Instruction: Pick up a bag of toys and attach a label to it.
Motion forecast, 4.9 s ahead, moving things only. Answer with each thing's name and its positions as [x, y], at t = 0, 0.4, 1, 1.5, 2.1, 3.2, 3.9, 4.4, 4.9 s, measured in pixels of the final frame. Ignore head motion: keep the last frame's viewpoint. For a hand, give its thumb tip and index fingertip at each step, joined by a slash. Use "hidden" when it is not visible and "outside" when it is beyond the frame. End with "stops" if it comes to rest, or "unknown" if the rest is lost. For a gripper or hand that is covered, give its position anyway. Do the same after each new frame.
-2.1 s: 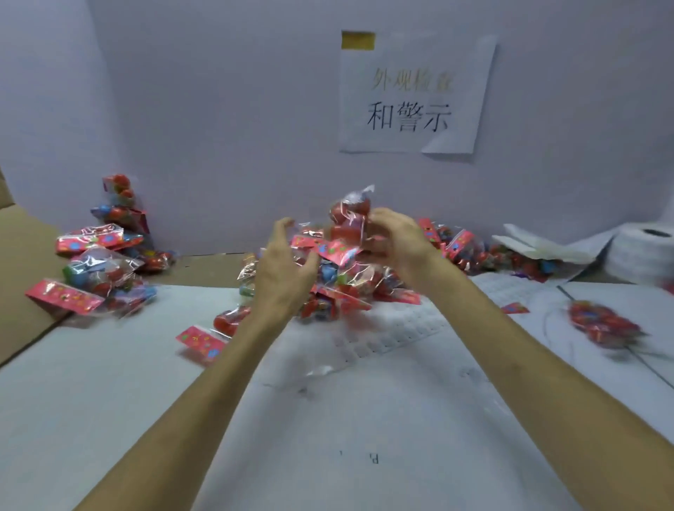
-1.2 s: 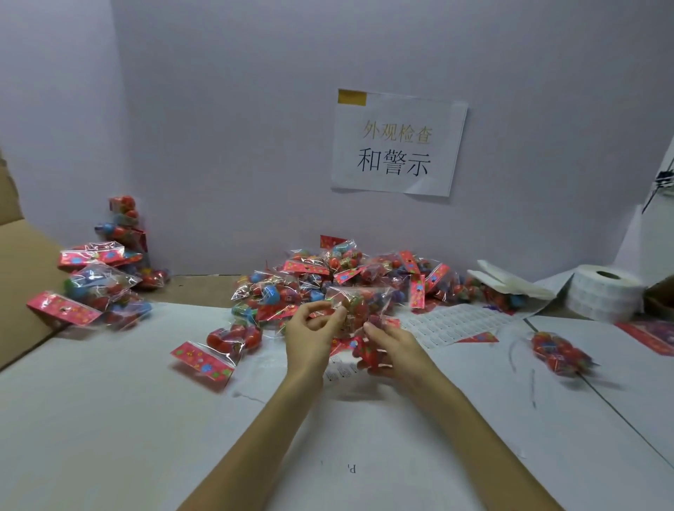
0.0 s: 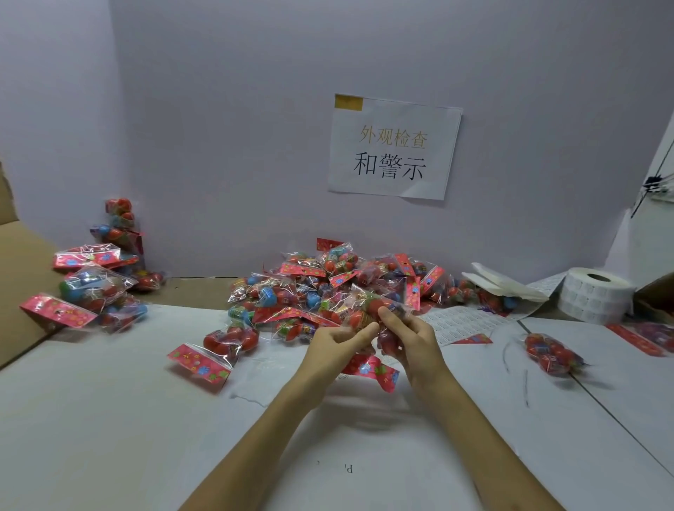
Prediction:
clear toy bag with red header card: [371, 335] [370, 330] [362, 318] [301, 316] [313, 335] [289, 340] stops
long white label backing strip: [455, 325] [455, 325] [455, 325] [455, 325] [421, 349] [357, 369] [346, 368] stops
left hand: [378, 322]/[378, 347] [370, 318]/[375, 340] [333, 299]/[362, 327] [312, 311]/[289, 306] [305, 339]/[268, 304] [353, 350]/[356, 326] [350, 337]/[354, 323] [366, 328]/[361, 313] [355, 332]/[358, 314]
right hand: [380, 311]/[371, 314] [381, 310]/[370, 318] [377, 328]/[379, 294] [340, 364]/[345, 327] [343, 376]/[346, 353] [369, 339]/[363, 336] [363, 337]/[360, 330] [363, 337]/[363, 324] [367, 339]/[366, 328]

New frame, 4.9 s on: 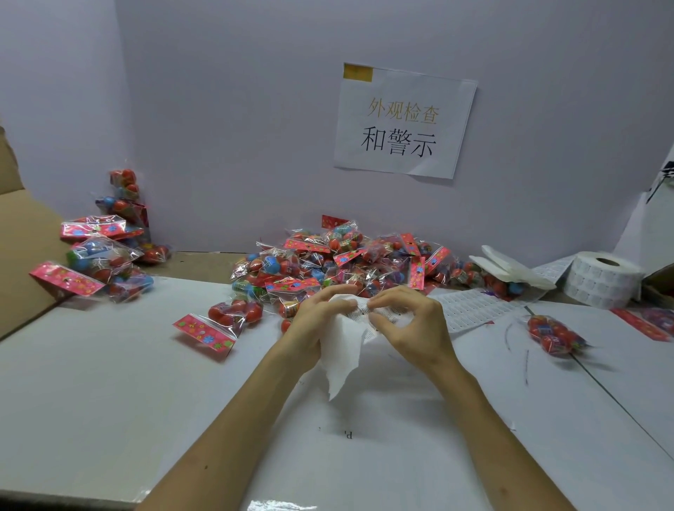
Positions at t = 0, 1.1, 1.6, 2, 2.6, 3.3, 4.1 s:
clear toy bag with red header card: [293, 310] [293, 310] [293, 310] [293, 310] [293, 310] [293, 310] [321, 307]
long white label backing strip: [350, 339] [353, 348] [353, 351] [356, 353] [347, 352] [380, 351] [380, 351]
small white label: hidden hidden hidden hidden [362, 318] [371, 305] [379, 300]
left hand: [358, 307]/[362, 290] [359, 308]/[366, 299] [359, 306]/[369, 301] [358, 310]/[369, 302] [349, 314]/[358, 306] [373, 304]/[373, 305] [332, 304]/[316, 273]
right hand: [370, 314]/[369, 303] [366, 318]/[366, 307] [365, 317]/[367, 305] [365, 318]/[367, 309] [377, 326]/[364, 318] [387, 310]/[377, 296] [383, 295]/[385, 299]

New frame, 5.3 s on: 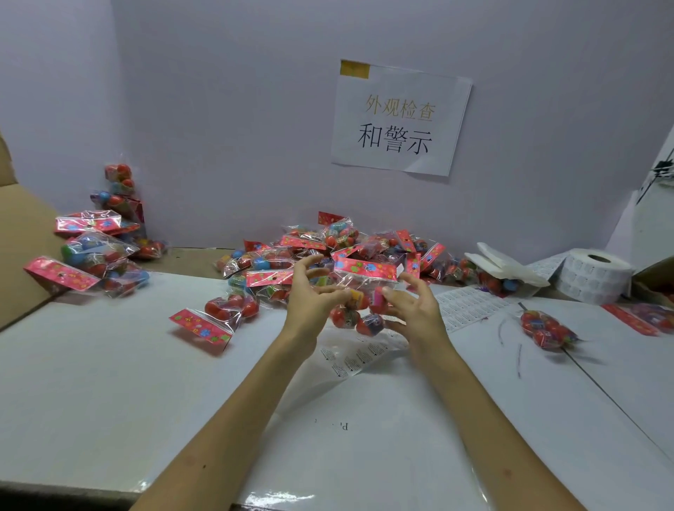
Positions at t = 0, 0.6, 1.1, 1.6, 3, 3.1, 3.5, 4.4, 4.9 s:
clear toy bag with red header card: [361, 295] [368, 293] [330, 273] [344, 269] [326, 273] [325, 274] [325, 275] [342, 279] [345, 279]
small white label: [400, 271] [407, 260] [376, 256] [391, 262] [367, 276] [363, 277] [359, 278] [376, 296] [372, 296]
left hand: [356, 289]/[323, 255] [361, 293]/[358, 294] [346, 291]/[350, 294] [343, 273]/[344, 278] [347, 281]/[344, 278] [346, 279]/[345, 276] [344, 278]/[344, 276] [360, 293]/[357, 288] [375, 293]/[357, 282]
right hand: [382, 286]/[394, 273] [383, 284]/[405, 263] [389, 278]/[376, 260] [373, 284]/[389, 264] [395, 283]/[370, 280] [390, 285]/[367, 282] [384, 286]/[363, 283] [394, 279]/[376, 290] [379, 289]/[377, 294]

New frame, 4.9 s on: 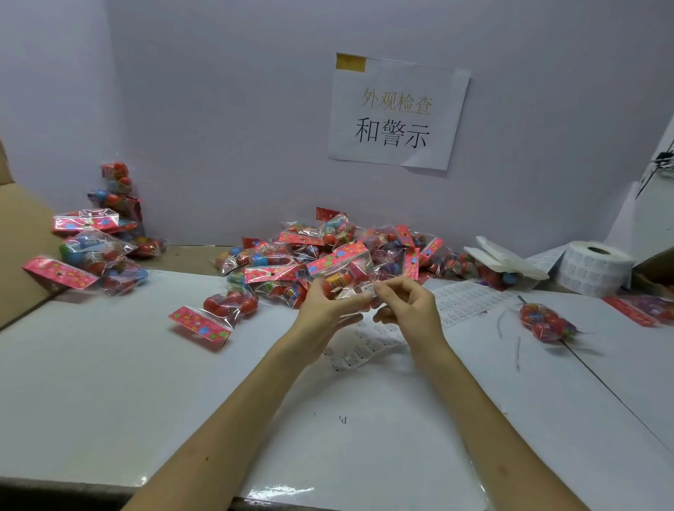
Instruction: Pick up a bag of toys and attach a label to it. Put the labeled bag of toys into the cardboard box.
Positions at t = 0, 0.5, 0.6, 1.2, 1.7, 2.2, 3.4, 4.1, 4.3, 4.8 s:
clear toy bag with red header card: [342, 273] [338, 272] [338, 272] [342, 274] [346, 269] [344, 271] [351, 276] [384, 281] [383, 292] hidden
small white label: [370, 291] [365, 290] [364, 291] [362, 293] [367, 297] [365, 296] [365, 296] [376, 313] [349, 308] hidden
left hand: [372, 288]/[355, 276] [361, 285]/[350, 278] [359, 285]/[346, 277] [359, 281]/[329, 268] [370, 290]/[330, 265] [362, 301]/[342, 276] [363, 289]/[351, 276] [375, 295]/[364, 281] [364, 287]/[355, 279] unknown
right hand: [376, 283]/[375, 289] [368, 290]/[371, 287] [369, 289]/[371, 287] [369, 290]/[372, 291] [372, 289]/[372, 289] [369, 295]/[372, 287] [369, 281]/[363, 291] [400, 271]/[395, 270] [397, 292]/[393, 283] unknown

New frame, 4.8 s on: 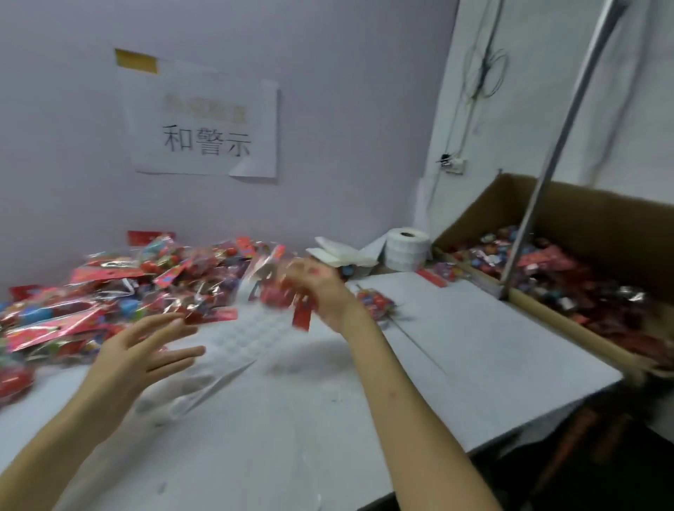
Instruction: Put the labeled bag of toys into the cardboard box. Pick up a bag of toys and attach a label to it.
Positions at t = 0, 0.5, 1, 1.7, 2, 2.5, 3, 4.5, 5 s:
clear toy bag with red header card: hidden hidden [206, 286] [192, 267] [194, 306] [172, 322] [174, 330] [176, 324] [172, 330]

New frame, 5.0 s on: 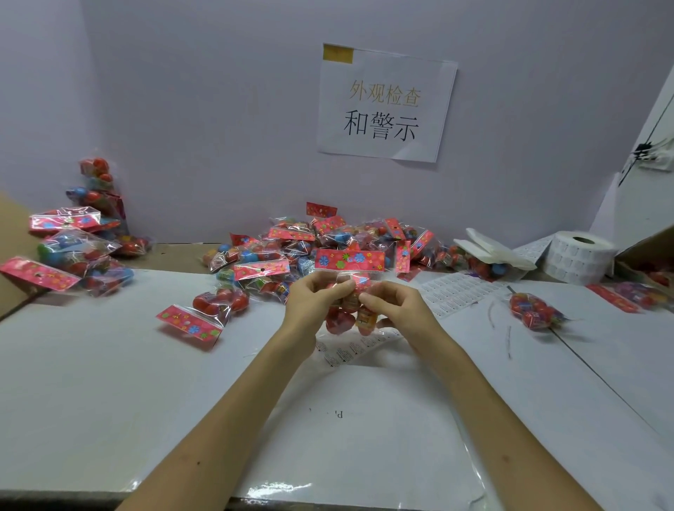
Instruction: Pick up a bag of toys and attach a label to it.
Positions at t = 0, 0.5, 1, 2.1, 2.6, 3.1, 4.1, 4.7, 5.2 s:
long white label backing strip: [366, 341] [366, 341] [366, 341] [394, 327] [352, 341] [347, 339] [357, 335] [363, 339] [379, 349]
clear toy bag with red header card: [350, 289] [350, 295] [392, 275] [364, 265] stops
small white label: hidden hidden hidden hidden hidden hidden hidden [375, 302] [375, 282]
left hand: [353, 281]/[347, 281] [353, 287]/[347, 281] [330, 284]/[331, 284] [350, 328]/[336, 311] [348, 318]/[342, 312] [352, 303]/[345, 282] [358, 308]/[368, 289] [357, 317]/[369, 285] [354, 293]/[370, 297]
right hand: [360, 296]/[360, 296] [362, 297]/[360, 295] [399, 279]/[402, 284] [352, 355]/[349, 315] [366, 334]/[359, 310] [350, 312]/[360, 304] [360, 310]/[363, 310] [374, 301]/[372, 302] [374, 282]/[382, 276]

